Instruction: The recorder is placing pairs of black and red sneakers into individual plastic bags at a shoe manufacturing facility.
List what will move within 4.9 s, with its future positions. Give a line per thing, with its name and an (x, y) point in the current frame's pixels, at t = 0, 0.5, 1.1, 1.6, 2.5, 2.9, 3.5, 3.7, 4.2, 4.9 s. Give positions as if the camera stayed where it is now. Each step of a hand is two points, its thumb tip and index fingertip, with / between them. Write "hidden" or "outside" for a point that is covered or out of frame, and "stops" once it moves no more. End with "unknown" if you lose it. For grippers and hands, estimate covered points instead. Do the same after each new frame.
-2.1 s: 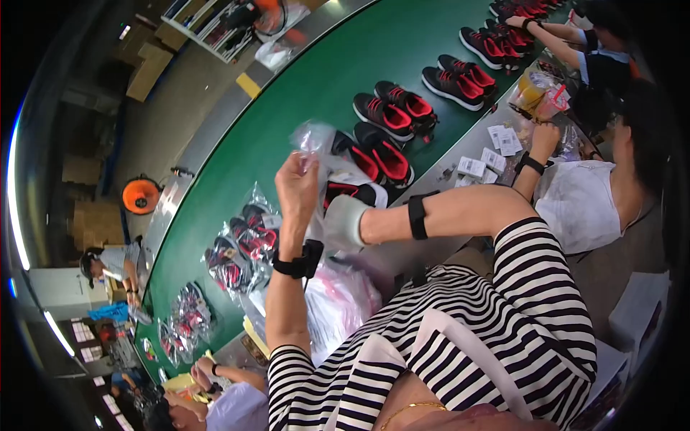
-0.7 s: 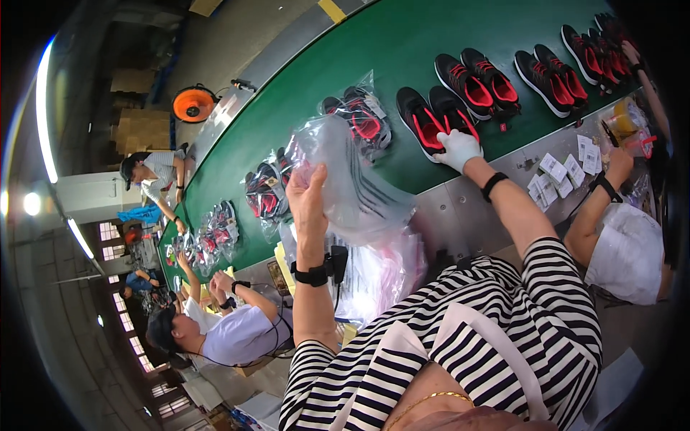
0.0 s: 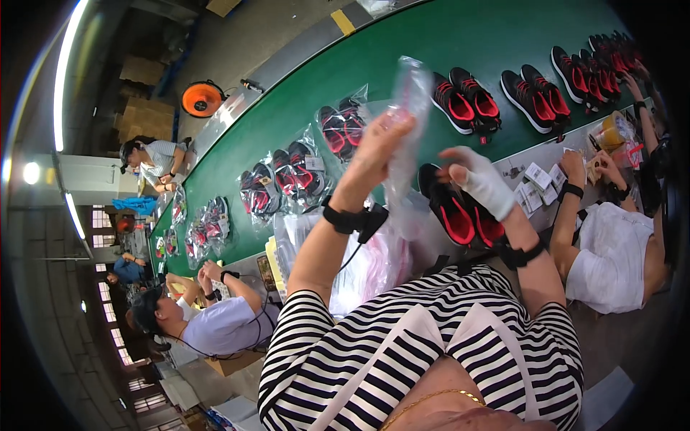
pair of black and red sneakers: (466, 102) (466, 102) (466, 102) (451, 93) (443, 147) (444, 132) (375, 128) stops
clear plastic bag: (408, 140) (403, 110) (391, 92) (408, 100) (412, 114) (441, 135) (394, 88) stops
clear plastic bag: hidden hidden hidden hidden hidden hidden (395, 120) (421, 129) (418, 126) (418, 140)
left hand: (409, 119)/(412, 120) (382, 105)/(381, 109) (344, 88)/(341, 97) (381, 89)/(375, 95) (464, 63)/(465, 62) (481, 161)/(482, 157) (392, 100)/(390, 100) (406, 103)/(408, 104) (380, 109)/(381, 111) (399, 116)/(388, 131)
right hand: (453, 164)/(446, 158) (448, 125)/(446, 108) (455, 92)/(455, 89) (460, 122)/(469, 115) (460, 182)/(471, 157) (456, 141)/(453, 127) (410, 157)/(411, 159) (437, 123)/(431, 136) (431, 136)/(431, 118) (432, 183)/(431, 177)

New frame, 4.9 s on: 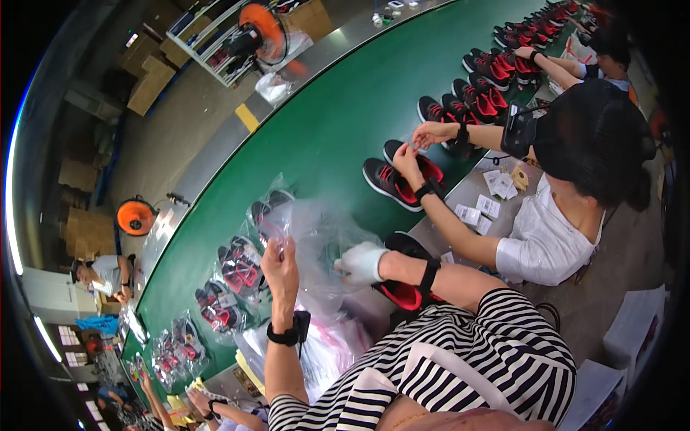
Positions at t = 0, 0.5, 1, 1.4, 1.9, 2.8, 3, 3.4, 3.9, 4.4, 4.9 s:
pair of black and red sneakers: (401, 176) (401, 176) (401, 176) (401, 176) (389, 191) (385, 216) (358, 224) (371, 252) (353, 224) (358, 211) (320, 207)
clear plastic bag: (318, 248) (322, 244) (321, 247) (316, 256) (316, 244) (330, 233) (337, 216) (334, 217) (345, 222) (346, 215) (319, 214)
left hand: (289, 237)/(284, 254) (297, 235)/(290, 252) (294, 239)/(289, 257) (287, 244)/(287, 250) (283, 226)/(283, 234) (301, 195)/(303, 199) (377, 213)/(377, 212) (393, 171)/(388, 170) (386, 208)/(381, 211) (362, 225)/(357, 231) (341, 235)/(335, 236)
right hand: (347, 280)/(346, 272) (347, 270)/(348, 266) (344, 269)/(346, 265) (345, 268)/(348, 266) (400, 224)/(405, 200) (435, 211)/(417, 207) (392, 249)/(402, 229) (395, 284)/(403, 257) (361, 236)/(359, 231) (359, 237)/(356, 229) (348, 241)/(347, 236)

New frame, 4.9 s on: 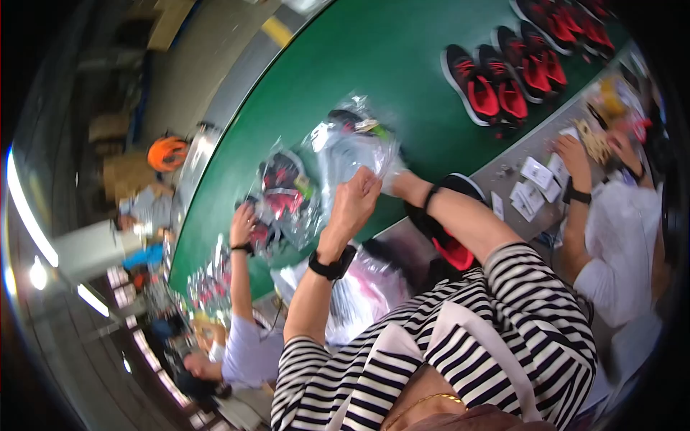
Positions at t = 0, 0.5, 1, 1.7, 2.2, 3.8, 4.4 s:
pair of black and red sneakers: (356, 140) (326, 167) stops
pair of black and red sneakers: (484, 84) (484, 84) (484, 84) (468, 90) (490, 94) (406, 193) (408, 148)
clear plastic bag: (354, 149) (311, 214) stops
clear plastic bag: hidden (377, 212) (398, 166) (411, 142) (392, 161) (394, 175) (409, 148)
left hand: (377, 181)/(370, 180) (349, 181)/(354, 179) (380, 151)/(380, 147) (382, 112)/(380, 109) (357, 108)/(361, 114) (447, 184)/(443, 182) (436, 176)/(433, 172)
right hand: (388, 182)/(386, 175) (385, 203)/(387, 195) (425, 190)/(419, 176) (464, 138)/(477, 124) (575, 138)/(564, 118) (415, 235)/(425, 212) (397, 186)/(388, 167)

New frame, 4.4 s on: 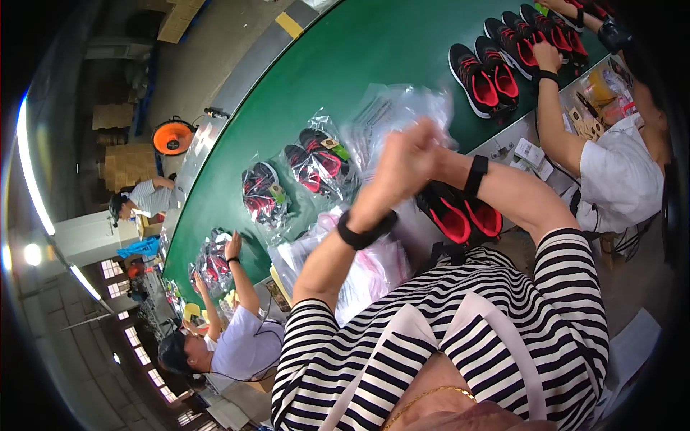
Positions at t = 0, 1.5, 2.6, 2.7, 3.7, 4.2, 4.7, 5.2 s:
pair of black and red sneakers: (397, 129) (322, 135) stops
pair of black and red sneakers: (483, 77) (483, 77) (475, 74) (462, 113) (391, 116) (359, 99) stops
clear plastic bag: (397, 127) (322, 135) stops
clear plastic bag: hidden (389, 169) (382, 132) (375, 137) (392, 107) (326, 132) stops
clear plastic bag: hidden hidden hidden hidden hidden (391, 106) (384, 127) (412, 148)
left hand: (419, 140)/(416, 136) (358, 126)/(355, 129) (354, 84)/(356, 88) (356, 86)/(359, 88) (432, 134)/(424, 135) (390, 108)/(388, 114) (331, 116)/(337, 118) (374, 119)/(372, 122)
right hand: (388, 166)/(379, 150) (417, 201)/(427, 194) (576, 100)/(530, 81) (546, 123)/(513, 106) (383, 144)/(385, 136) (391, 145)/(393, 140) (456, 130)/(462, 122) (433, 182)/(434, 176)

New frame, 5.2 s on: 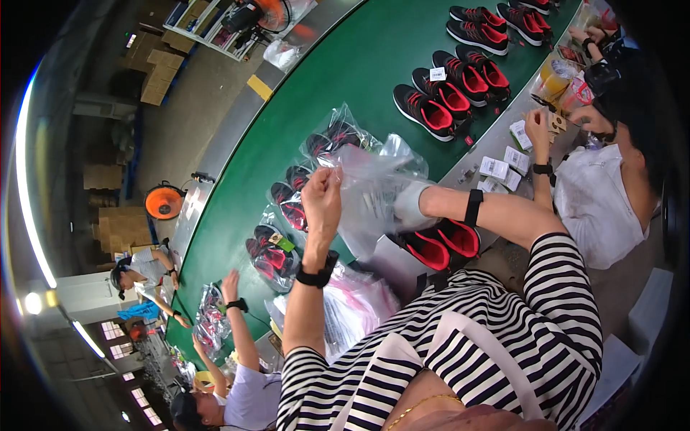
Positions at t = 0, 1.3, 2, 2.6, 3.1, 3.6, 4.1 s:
pair of black and red sneakers: (431, 105) (395, 187) (379, 188) (343, 152) (312, 184) stops
pair of black and red sneakers: (471, 77) (471, 77) (471, 77) (471, 77) (471, 77) (471, 77) (427, 110)
clear plastic bag: (375, 194) (339, 189) (368, 190) (340, 149) (312, 184) stops
clear plastic bag: hidden hidden hidden hidden (352, 193) (387, 185) (370, 136)
left hand: (338, 174)/(337, 177) (339, 151)/(344, 153) (404, 205)/(400, 206) (357, 164)/(353, 167) (312, 161)/(319, 167) (384, 208)/(381, 209) (325, 112)/(333, 124)
right hand: (404, 221)/(405, 214) (428, 197)/(437, 180) (389, 220)/(388, 195) (361, 184)/(358, 174) (386, 171)/(388, 176) (414, 203)/(415, 202) (429, 124)/(437, 108)

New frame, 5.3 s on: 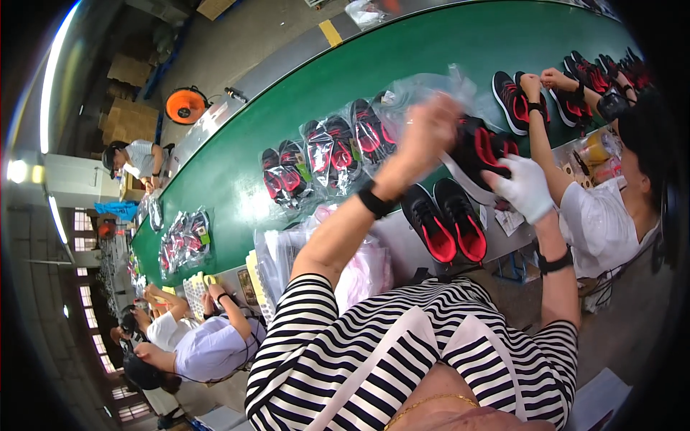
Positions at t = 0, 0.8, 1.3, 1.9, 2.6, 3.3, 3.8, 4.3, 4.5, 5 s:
pair of black and red sneakers: (480, 156) (435, 156) (431, 107) (439, 93) stops
pair of black and red sneakers: (517, 101) (517, 101) (517, 101) (517, 101) (517, 101) (501, 103) (495, 146) (466, 160) (469, 162) (441, 140)
clear plastic bag: (426, 108) (433, 155) (439, 101) (437, 92) stops
clear plastic bag: hidden hidden hidden (445, 156) (457, 142) (451, 116) (426, 142) (398, 96) (464, 118) (438, 132)
left hand: (455, 112)/(457, 111) (472, 194)/(472, 189) (466, 116)/(462, 119) (392, 90)/(400, 99) (445, 105)/(441, 115) (416, 78)/(417, 91) (418, 78)/(419, 92) (487, 77)/(483, 81) (532, 171)/(526, 164) (461, 177)/(455, 176)
right hand: (486, 178)/(504, 164) (459, 155)/(449, 157) (424, 122)/(422, 122) (487, 132)/(493, 137) (444, 158)/(444, 158) (494, 133)/(503, 129) (561, 175)/(550, 164) (454, 213)/(472, 194) (452, 229)/(467, 209) (427, 188)/(434, 182)

